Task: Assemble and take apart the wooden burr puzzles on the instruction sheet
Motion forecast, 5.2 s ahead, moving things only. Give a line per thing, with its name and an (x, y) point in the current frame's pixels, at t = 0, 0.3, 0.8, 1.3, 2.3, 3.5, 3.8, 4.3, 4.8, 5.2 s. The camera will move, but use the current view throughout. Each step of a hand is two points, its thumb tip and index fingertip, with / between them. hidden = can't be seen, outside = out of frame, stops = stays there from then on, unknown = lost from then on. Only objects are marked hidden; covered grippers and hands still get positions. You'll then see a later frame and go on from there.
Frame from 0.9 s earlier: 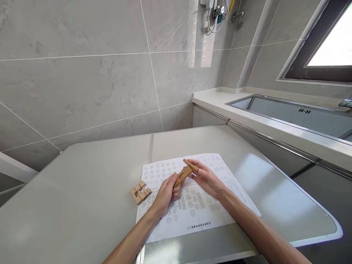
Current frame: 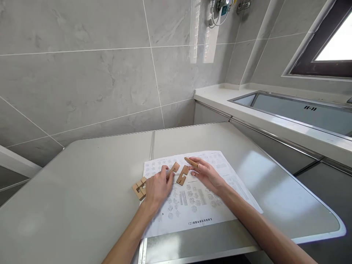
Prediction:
flat brown wooden piece with closed slot: (191, 162) (193, 162) (198, 159) (196, 161) (189, 170) (185, 175) (167, 163) stops
flat brown notched wooden piece: (173, 170) (171, 170) (171, 170) (171, 170) (171, 170) (171, 170) (175, 174) (179, 180) (183, 183) (185, 175)
flat brown notched wooden piece: (183, 175) (183, 174) (185, 168) (189, 169) (183, 176) (183, 177) (169, 168) stops
left hand: (171, 173)/(169, 171) (185, 178)/(180, 179) (183, 173)/(181, 184) (183, 172)/(180, 186) (181, 172)/(179, 185) (182, 173)/(185, 186) (166, 164)/(170, 176) (170, 166)/(174, 177) (171, 166)/(176, 171) (171, 166)/(176, 171)
right hand: (197, 164)/(190, 160) (199, 163)/(191, 159) (205, 158)/(195, 155) (204, 163)/(191, 157) (192, 181)/(186, 164) (188, 185)/(181, 168) (190, 171)/(184, 164) (184, 186)/(179, 176) (183, 186)/(185, 185) (187, 177)/(189, 176)

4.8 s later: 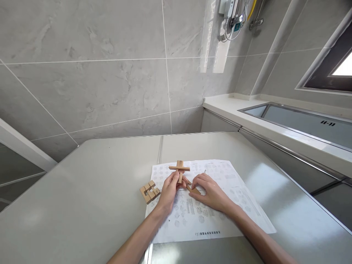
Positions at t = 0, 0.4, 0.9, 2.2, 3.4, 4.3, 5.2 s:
flat brown wooden piece with closed slot: (179, 169) (179, 167) (179, 167) (184, 173) (193, 178) (195, 173) (224, 160)
flat brown notched wooden piece: (193, 189) (195, 181) (195, 177) (198, 169) (189, 178) (191, 170) (230, 162)
flat brown notched wooden piece: (180, 173) (180, 172) (180, 171) (187, 177) (195, 185) (188, 177) (219, 163)
left hand: (181, 171)/(186, 176) (181, 170)/(186, 176) (182, 171)/(186, 175) (192, 179)/(194, 182) (198, 185)/(201, 199) (186, 173)/(189, 190) (160, 193)/(152, 178)
right hand: (191, 193)/(193, 191) (196, 183)/(197, 182) (196, 177)/(199, 181) (206, 167)/(200, 172) (198, 177)/(195, 185) (199, 178)/(199, 185) (222, 160)/(224, 166)

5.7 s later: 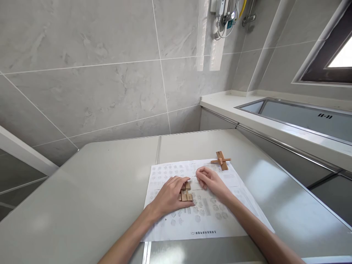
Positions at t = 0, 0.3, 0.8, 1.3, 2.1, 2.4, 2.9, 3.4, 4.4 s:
pale notched wooden block: (180, 194) (178, 191) (172, 178) (179, 184) (181, 187) (177, 186) (173, 179) (174, 179) (179, 184)
pale notched wooden block: (184, 193) (183, 195) (183, 195) (183, 195) (183, 195) (183, 195) (183, 195) (182, 195) (190, 189)
pale notched wooden block: (189, 191) (189, 191) (188, 187) (185, 185) (186, 185) (183, 185) (173, 174) (173, 174) (179, 179)
left hand: (194, 207)/(192, 180) (182, 206)/(179, 183) (177, 188)/(174, 173) (184, 197)/(182, 178) (180, 184)/(184, 183) (185, 192)/(185, 183) (183, 186)/(175, 172) (183, 185)/(174, 171) (186, 195)/(181, 175)
right hand: (195, 171)/(197, 176) (186, 199)/(190, 194) (187, 197)/(190, 192) (189, 184)/(185, 183) (187, 185)/(187, 186) (187, 184)/(188, 187) (185, 189)/(186, 185) (185, 199)/(185, 198) (190, 195)/(183, 180)

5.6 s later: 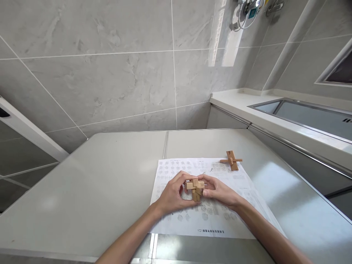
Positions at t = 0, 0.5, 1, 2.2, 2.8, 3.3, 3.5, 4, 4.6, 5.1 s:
pale notched wooden block: (195, 189) (194, 189) (195, 188) (217, 161) stops
pale notched wooden block: (199, 188) (196, 188) (195, 187) (219, 164) stops
pale notched wooden block: (194, 185) (193, 184) (190, 187) (221, 160) stops
left hand: (201, 205)/(199, 181) (202, 205)/(197, 180) (203, 206)/(197, 180) (195, 188)/(195, 177) (195, 190)/(197, 190) stops
right hand: (202, 193)/(193, 182) (199, 186)/(192, 181) (198, 184)/(206, 197) (219, 161)/(221, 169) (205, 170)/(209, 179) (204, 170)/(208, 178) (205, 170)/(209, 178) (205, 170)/(209, 178) (205, 171)/(209, 177) (216, 165)/(219, 169)

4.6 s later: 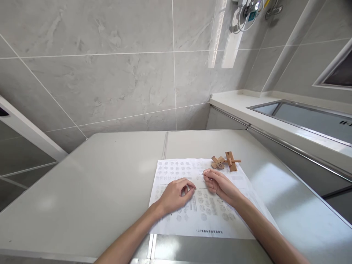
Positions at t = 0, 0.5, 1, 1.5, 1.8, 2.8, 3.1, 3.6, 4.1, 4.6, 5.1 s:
flat brown wooden piece with closed slot: (231, 161) (231, 161) (231, 158) (229, 156) (223, 153) (188, 182) (188, 183) (192, 185) (192, 179) (192, 178) (192, 172)
flat brown notched wooden piece: (236, 161) (236, 161) (236, 160) (235, 158) (224, 157) (189, 182) (190, 184) (185, 185) (184, 181) (184, 180) (184, 170)
flat brown notched wooden piece: (226, 163) (226, 163) (227, 161) (225, 160) (219, 155) (188, 177) (192, 180) (195, 183) (195, 176) (195, 176) (193, 179)
left hand: (195, 190)/(197, 192) (194, 189)/(196, 191) (194, 189)/(196, 192) (193, 189)/(195, 193) (193, 189)/(195, 190) (197, 197)/(188, 168) (200, 202)/(190, 169) (202, 208)/(193, 170) (199, 199)/(193, 174) (199, 197)/(193, 174) (195, 188)/(191, 180)
right hand: (204, 172)/(208, 177) (216, 165)/(218, 170) (232, 157)/(230, 166) (229, 157)/(229, 166) (216, 161)/(215, 172) (198, 178)/(204, 191) (198, 177)/(204, 188) (197, 179)/(201, 188) (198, 175)/(202, 186) (197, 175)/(200, 183) (198, 172)/(199, 183)

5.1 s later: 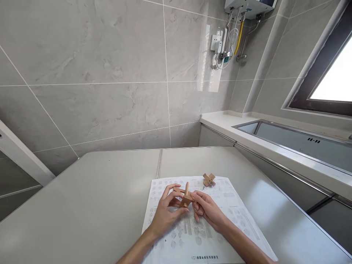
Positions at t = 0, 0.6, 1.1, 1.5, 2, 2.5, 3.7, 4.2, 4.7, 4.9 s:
flat brown wooden piece with closed slot: (186, 192) (192, 187) (190, 190) (186, 196) (187, 202) (193, 199) (197, 198) (195, 199) (194, 202) (189, 201)
flat brown notched wooden piece: (179, 191) (168, 185) (162, 186) (161, 188) stops
flat brown notched wooden piece: (188, 199) (190, 186) (188, 189) (184, 195) (184, 201) (186, 198) (187, 197) (182, 196) stops
left hand: (190, 209)/(186, 200) (171, 186)/(169, 187) (162, 184)/(160, 189) (172, 187)/(173, 191) (180, 194)/(180, 199) (180, 192)/(180, 196) (180, 190)/(180, 196) (179, 194)/(177, 198) (182, 203)/(181, 204) (182, 203)/(182, 200)
right hand: (192, 192)/(194, 203) (198, 185)/(200, 195) (196, 188)/(199, 199) (193, 193)/(196, 203) (193, 199)/(186, 201) (194, 195)/(191, 197) (198, 195)/(191, 194) (192, 195)/(193, 190) (192, 197)/(193, 190) (193, 199)/(192, 193)

